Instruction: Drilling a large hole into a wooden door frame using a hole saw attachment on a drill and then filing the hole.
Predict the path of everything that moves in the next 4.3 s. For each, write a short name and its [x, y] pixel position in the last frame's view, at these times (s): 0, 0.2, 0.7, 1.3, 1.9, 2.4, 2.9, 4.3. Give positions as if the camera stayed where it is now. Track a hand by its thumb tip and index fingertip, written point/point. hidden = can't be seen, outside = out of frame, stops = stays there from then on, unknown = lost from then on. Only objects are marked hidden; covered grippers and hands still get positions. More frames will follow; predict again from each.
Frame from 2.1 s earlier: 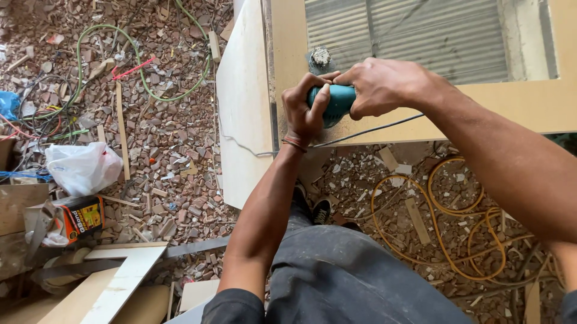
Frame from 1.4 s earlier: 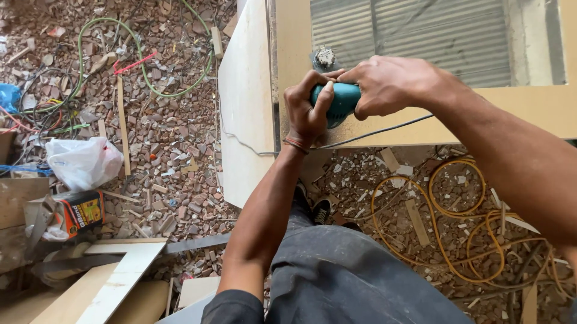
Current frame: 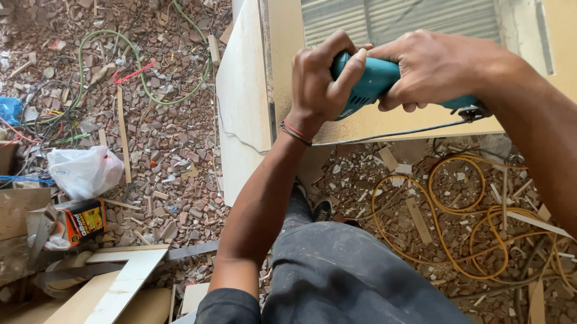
teal electric drill with hole saw: [368, 83] [379, 95] [422, 182] [424, 194] [423, 196] [424, 200] [413, 202] [430, 200]
left hand: [361, 53]/[356, 56] [377, 67]/[366, 67] [294, 163]/[294, 148] [307, 190]/[313, 159] [309, 192]/[314, 165] [304, 191]/[309, 170] [303, 172]/[299, 182] [317, 163]/[312, 165]
right hand: [386, 109]/[366, 77] [390, 121]/[385, 101] [467, 217]/[456, 197] [473, 233]/[457, 210] [474, 236]/[454, 212] [468, 238]/[446, 207] [460, 240]/[443, 216] [465, 244]/[446, 215]

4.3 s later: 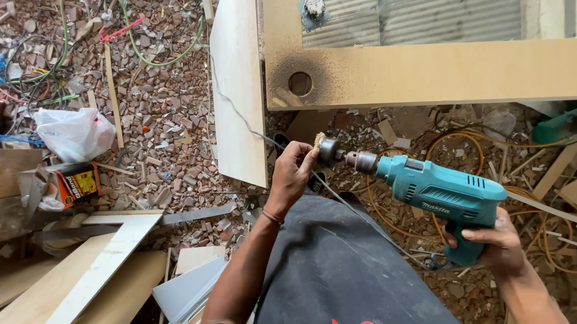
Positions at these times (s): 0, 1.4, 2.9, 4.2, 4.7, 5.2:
teal electric drill with hole saw: [433, 189] [438, 170] [397, 108] [476, 82] [488, 85] [443, 120]
left hand: [316, 151]/[311, 153] [383, 202]/[381, 167] [432, 57]/[429, 64] [482, 80]/[471, 76] [490, 76]/[478, 74] [442, 99]/[435, 96]
right hand: [466, 233]/[448, 204] [462, 212]/[430, 195] [375, 155]/[367, 145] unknown

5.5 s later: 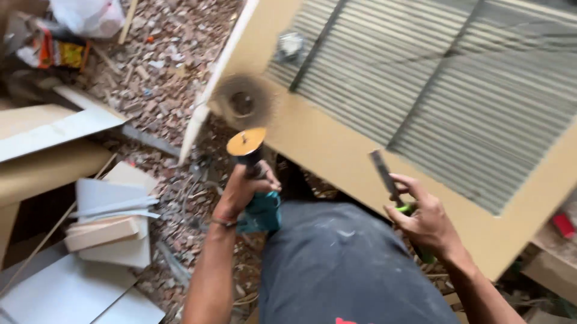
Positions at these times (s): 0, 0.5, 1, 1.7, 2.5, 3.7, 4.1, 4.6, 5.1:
teal electric drill with hole saw: [260, 207] [233, 217] [233, 222] [237, 237] [231, 246] [220, 236] [218, 242] [218, 231] [219, 231]
chisel with green and black handle: [403, 207] [312, 181] [311, 187] [299, 201] [304, 149] [300, 199] [313, 147] [286, 200] [295, 198]
left hand: [271, 190]/[269, 180] [255, 199]/[252, 193] [258, 206]/[252, 202] [258, 213]/[253, 211] [266, 228]/[257, 222] [248, 197]/[247, 197] [249, 199]/[247, 196] [247, 192]/[244, 192] [245, 191]/[245, 194]
right hand: [390, 207]/[397, 174] [299, 189]/[281, 168] [294, 198]/[278, 173] [286, 209]/[267, 184] [294, 161]/[281, 147] [285, 203]/[272, 185] [300, 128]/[285, 115] [274, 206]/[255, 184] [279, 204]/[267, 183]

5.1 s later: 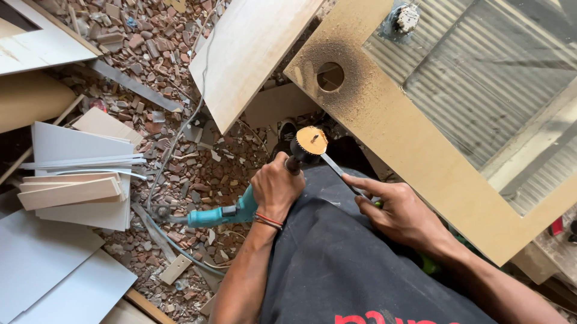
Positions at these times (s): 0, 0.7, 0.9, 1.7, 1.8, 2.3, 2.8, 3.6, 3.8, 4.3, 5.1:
teal electric drill with hole saw: [252, 200] [254, 200] [256, 193] [257, 191] [258, 194] [256, 195] [259, 187] [256, 183] [264, 179] [314, 175] [294, 171]
chisel with green and black handle: [376, 202] [467, 166] [388, 191] [373, 200] [373, 201] [374, 204] [379, 207] [370, 192] [363, 197] [435, 149] [396, 188]
left hand: [291, 164]/[288, 166] [300, 165]/[293, 169] [295, 160]/[290, 158] [296, 153]/[289, 157] [293, 153]/[289, 157] [292, 153]/[286, 157] [297, 147]/[293, 152] [297, 144]/[291, 144] [309, 149]/[294, 143] [348, 138]/[318, 126] [341, 134]/[320, 138]
right hand: [355, 202]/[340, 173] [458, 131]/[450, 122] [374, 189]/[360, 159] [356, 201]/[341, 173] [356, 199]/[343, 172] [354, 200]/[343, 176] [355, 212]/[344, 170] [350, 195]/[341, 165] [342, 198]/[331, 166] [412, 142]/[411, 107] [375, 194]/[363, 147]

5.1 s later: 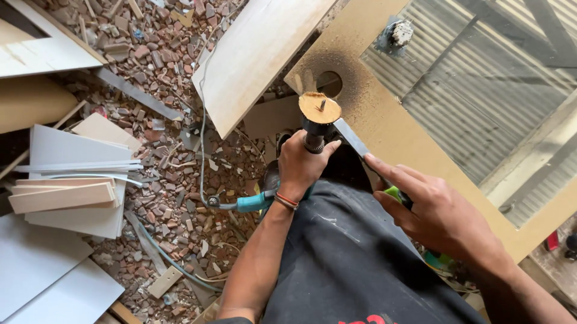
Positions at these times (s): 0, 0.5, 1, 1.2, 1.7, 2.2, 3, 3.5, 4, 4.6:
teal electric drill with hole saw: [293, 180] [283, 179] [283, 180] [294, 188] [267, 181] [263, 182] [262, 178] [267, 184] [276, 185] [285, 189]
chisel with green and black handle: [395, 193] [397, 194] [391, 207] [441, 160] [377, 211] [377, 215] [376, 217] [395, 184] [397, 203] [395, 217]
left hand: [339, 144]/[318, 148] [335, 145]/[315, 146] [321, 146]/[313, 148] [334, 168]/[334, 170] [299, 146]/[291, 143] [301, 150]/[291, 148] [298, 147]/[293, 150] [307, 159]/[305, 163] [296, 156]/[291, 151] [308, 164]/[304, 162]
right hand: [375, 200]/[362, 155] [376, 202]/[364, 160] [370, 208]/[364, 168] [419, 143]/[425, 119] [352, 215]/[343, 172] [355, 215]/[346, 174] [352, 219]/[344, 178] [376, 173]/[372, 155] [377, 193]/[363, 158] [353, 202]/[338, 161]

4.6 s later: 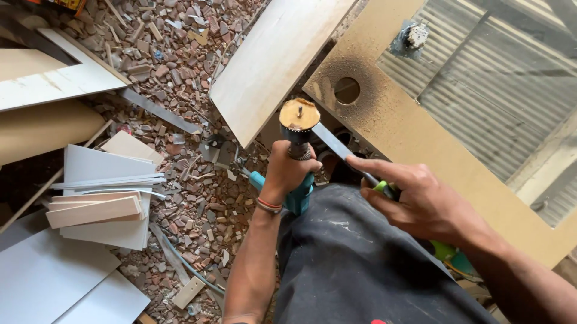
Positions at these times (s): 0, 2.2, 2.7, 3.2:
teal electric drill with hole saw: [296, 187] hidden hidden [436, 138]
chisel with green and black handle: [382, 187] outside outside outside
right hand: [360, 192]/[342, 153] [556, 269]/[571, 273] [543, 262]/[558, 260] [471, 249]/[476, 236]

